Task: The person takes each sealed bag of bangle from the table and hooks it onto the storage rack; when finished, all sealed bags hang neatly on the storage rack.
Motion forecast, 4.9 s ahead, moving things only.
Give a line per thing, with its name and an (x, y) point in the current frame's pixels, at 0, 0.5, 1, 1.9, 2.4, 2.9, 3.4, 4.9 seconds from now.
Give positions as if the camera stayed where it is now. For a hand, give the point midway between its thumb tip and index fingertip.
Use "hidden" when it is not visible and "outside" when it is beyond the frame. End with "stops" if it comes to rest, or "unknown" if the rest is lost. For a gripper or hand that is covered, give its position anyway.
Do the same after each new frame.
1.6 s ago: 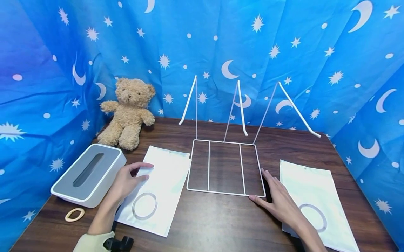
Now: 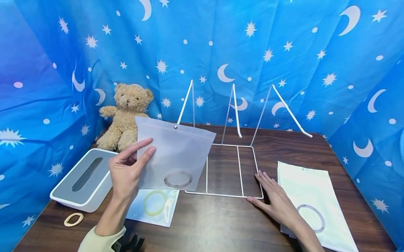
sealed bag with gray-brown bangle: (172, 155) (181, 142) (188, 121) (186, 118) stops
sealed bag with yellow bangle: (155, 200) (155, 200) (155, 200) (155, 200) (155, 200) (157, 188) (194, 191) (231, 130)
left hand: (153, 146) (164, 129) (174, 111) (162, 135) (151, 176) (154, 175) (187, 180) (222, 125)

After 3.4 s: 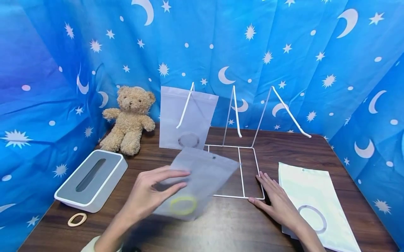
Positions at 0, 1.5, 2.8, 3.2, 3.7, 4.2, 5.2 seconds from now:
sealed bag with yellow bangle: (196, 183) (232, 130) (226, 122) stops
left hand: (189, 180) (222, 125) (202, 166) (198, 179) stops

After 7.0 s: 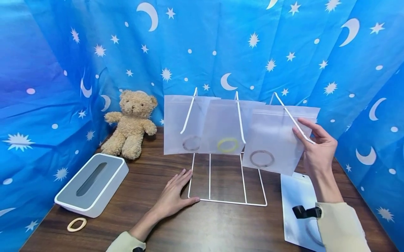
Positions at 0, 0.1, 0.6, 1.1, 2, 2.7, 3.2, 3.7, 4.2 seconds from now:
sealed bag with purple-brown bangle: (278, 139) (277, 136) (277, 135) (281, 130) stops
sealed bag with dark gray bangle: (302, 209) (302, 209) (302, 209) (302, 209) (310, 208) (310, 195) (253, 176) (246, 172) (238, 146)
right hand: (301, 124) (299, 122) (308, 132) (332, 185) (321, 200) (310, 192) (265, 174) (256, 167) (248, 141)

